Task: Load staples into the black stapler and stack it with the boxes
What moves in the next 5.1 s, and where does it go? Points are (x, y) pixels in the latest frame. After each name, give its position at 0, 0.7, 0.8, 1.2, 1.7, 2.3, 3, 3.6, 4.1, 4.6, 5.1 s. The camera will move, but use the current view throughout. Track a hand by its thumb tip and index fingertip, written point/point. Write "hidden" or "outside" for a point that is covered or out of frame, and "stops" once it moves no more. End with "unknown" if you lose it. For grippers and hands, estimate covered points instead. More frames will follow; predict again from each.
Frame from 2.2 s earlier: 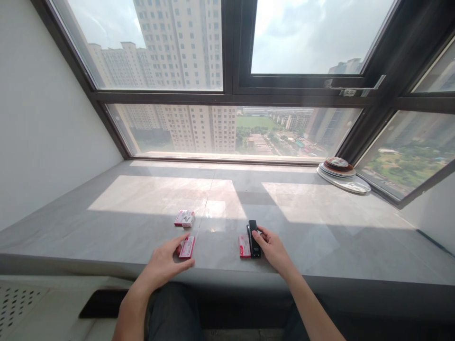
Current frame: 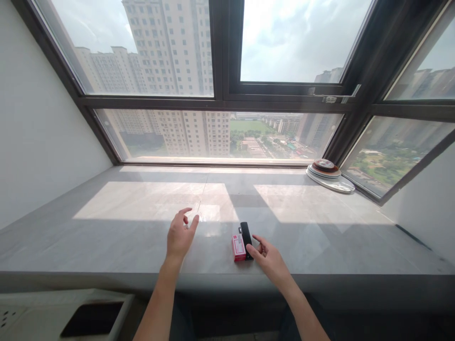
black stapler: (246, 240) (245, 238) (246, 238) (290, 227) (308, 227) stops
pink staple box: (240, 259) (237, 256) (238, 257) (286, 244) (303, 241) stops
pink staple box: (239, 255) (237, 253) (238, 253) (286, 241) (302, 238) stops
pink staple box: (238, 244) (237, 242) (238, 242) (286, 234) (302, 231) stops
left hand: (196, 217)/(190, 210) (237, 225)/(237, 226) (238, 226)/(238, 223) (281, 217)/(273, 212) (295, 216)/(273, 207) (223, 240)/(222, 223) (231, 242)/(223, 222) (231, 243)/(223, 222) (231, 242)/(223, 222) (232, 245)/(232, 228) (235, 254)/(245, 239)
right hand: (250, 245)/(253, 236) (241, 259)/(240, 242) (242, 258)/(241, 241) (290, 247)/(288, 242) (315, 244)/(320, 224) (242, 236)/(244, 221) (236, 241)/(245, 221) (236, 242)/(245, 222) unknown

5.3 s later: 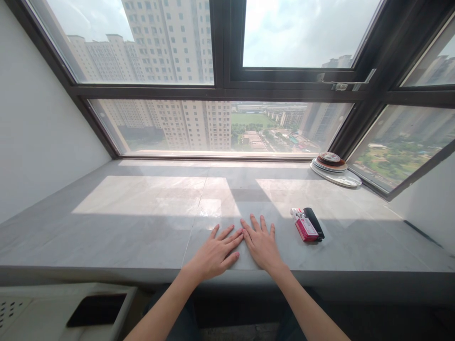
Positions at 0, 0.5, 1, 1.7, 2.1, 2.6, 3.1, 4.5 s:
black stapler: (314, 224) (314, 224) (314, 224) (300, 225) (234, 225) (256, 231) (254, 232) (242, 230)
pink staple box: (308, 238) (308, 238) (308, 238) (292, 238) (259, 236) (219, 233) stops
pink staple box: (307, 234) (307, 234) (307, 234) (291, 234) (253, 232) (204, 229) (189, 222) (189, 222)
pink staple box: (308, 227) (308, 227) (308, 227) (292, 228) (222, 226) (204, 222) (175, 232) (174, 240)
small white patterned box: (297, 213) (297, 213) (297, 213) (285, 214) (223, 214) stops
left hand: (240, 255)/(248, 236) (241, 258)/(248, 235) (239, 243)/(234, 221) (239, 242)/(235, 223) (228, 230)/(219, 214) (209, 225)/(195, 212) (180, 231)/(166, 224) (228, 254)/(230, 237)

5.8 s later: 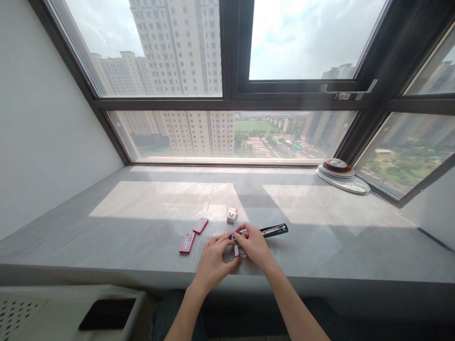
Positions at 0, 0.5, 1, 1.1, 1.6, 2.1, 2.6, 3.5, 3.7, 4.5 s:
black stapler: (262, 233) (262, 233) (262, 233) (262, 233) (248, 234) (243, 233) (246, 232) (232, 238) (207, 238) (193, 233)
pink staple box: (240, 250) (239, 251) (247, 250) (248, 250) (251, 250) (250, 251) (203, 243) hidden hidden (181, 242)
pink staple box: (200, 225) (200, 225) (200, 225) (200, 225) (200, 225) (200, 225) (200, 225) (214, 225) (193, 226) (181, 224)
small white patterned box: (232, 215) (232, 215) (232, 215) (232, 215) (232, 215) (232, 215) (232, 215) (223, 225) (201, 226) (187, 224)
left hand: (237, 258)/(239, 246) (236, 256)/(238, 248) (236, 247)/(236, 256) (238, 246)/(240, 251) (245, 247)/(244, 244) (252, 258)/(250, 254) (206, 240)/(203, 231) (225, 241)/(226, 227) (200, 240)/(204, 228) (238, 237)/(241, 224)
right hand: (235, 233)/(237, 234) (241, 254)/(242, 257) (259, 248)/(265, 259) (260, 248)/(267, 259) (257, 228)/(258, 225) (244, 235)/(247, 230) (247, 233)/(251, 229) (233, 234)/(229, 229) (208, 234)/(205, 229) (263, 236)/(263, 222)

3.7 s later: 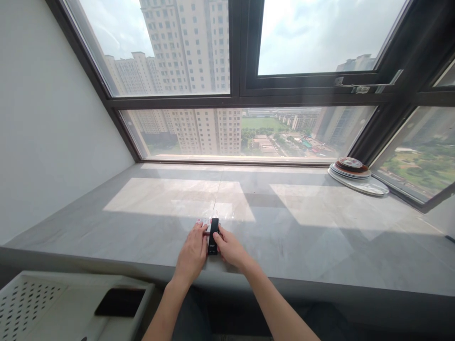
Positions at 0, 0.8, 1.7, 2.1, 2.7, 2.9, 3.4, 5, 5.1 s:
black stapler: (213, 237) (200, 231) (200, 231) (200, 231) (200, 231) (200, 231) (200, 231) (251, 228) (255, 229)
pink staple box: (199, 224) (187, 221) stops
small white patterned box: (207, 224) (194, 222) stops
left hand: (206, 238)/(210, 226) (245, 237)/(247, 224) (248, 240)/(248, 224) (248, 241)/(247, 225) unknown
right hand: (214, 233)/(211, 227) (270, 237)/(270, 222) unknown

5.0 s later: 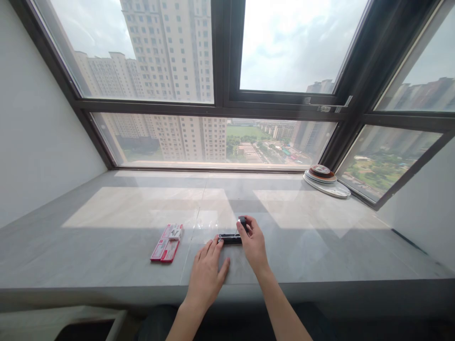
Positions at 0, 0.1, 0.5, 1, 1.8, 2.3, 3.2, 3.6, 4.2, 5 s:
pink staple box: (169, 252) (169, 252) (172, 247) (233, 263) (236, 259) (248, 258) (251, 261) (246, 258) stops
left hand: (226, 260)/(226, 242) (225, 258)/(225, 241) (189, 259)/(182, 243) (229, 267)/(230, 254) (233, 266)/(235, 245) (234, 265)/(236, 248) (232, 252)/(230, 245) (226, 253)/(224, 247) stops
right hand: (242, 226)/(241, 220) (256, 224)/(253, 219) (268, 246)/(264, 241) (243, 253)/(244, 261) (244, 255)/(241, 257) (260, 252)/(259, 253) (258, 260)/(252, 252) (237, 244)/(234, 244) (230, 245)/(227, 247) (239, 243)/(236, 248)

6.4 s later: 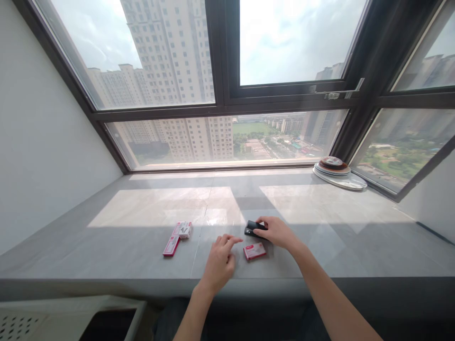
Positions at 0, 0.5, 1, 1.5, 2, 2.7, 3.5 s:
black stapler: (255, 228) (268, 241) (252, 243) stops
pink staple box: (255, 251) (234, 247) (239, 254) stops
pink staple box: (177, 230) (177, 230) (177, 230) (177, 230) (177, 230) (177, 230) (178, 243)
pink staple box: (171, 246) (171, 246) (171, 246) (187, 253) (204, 254) (243, 253) (243, 253)
left hand: (232, 255)/(246, 239) (234, 259)/(238, 239) (229, 250)/(228, 232) (191, 258)/(185, 240) (211, 258)/(207, 241) (226, 240)/(227, 224) (183, 247)/(178, 234)
right hand: (257, 230)/(258, 227) (266, 234)/(262, 231) (251, 237)/(248, 233) (250, 237)/(252, 232) (252, 238)/(252, 233) stops

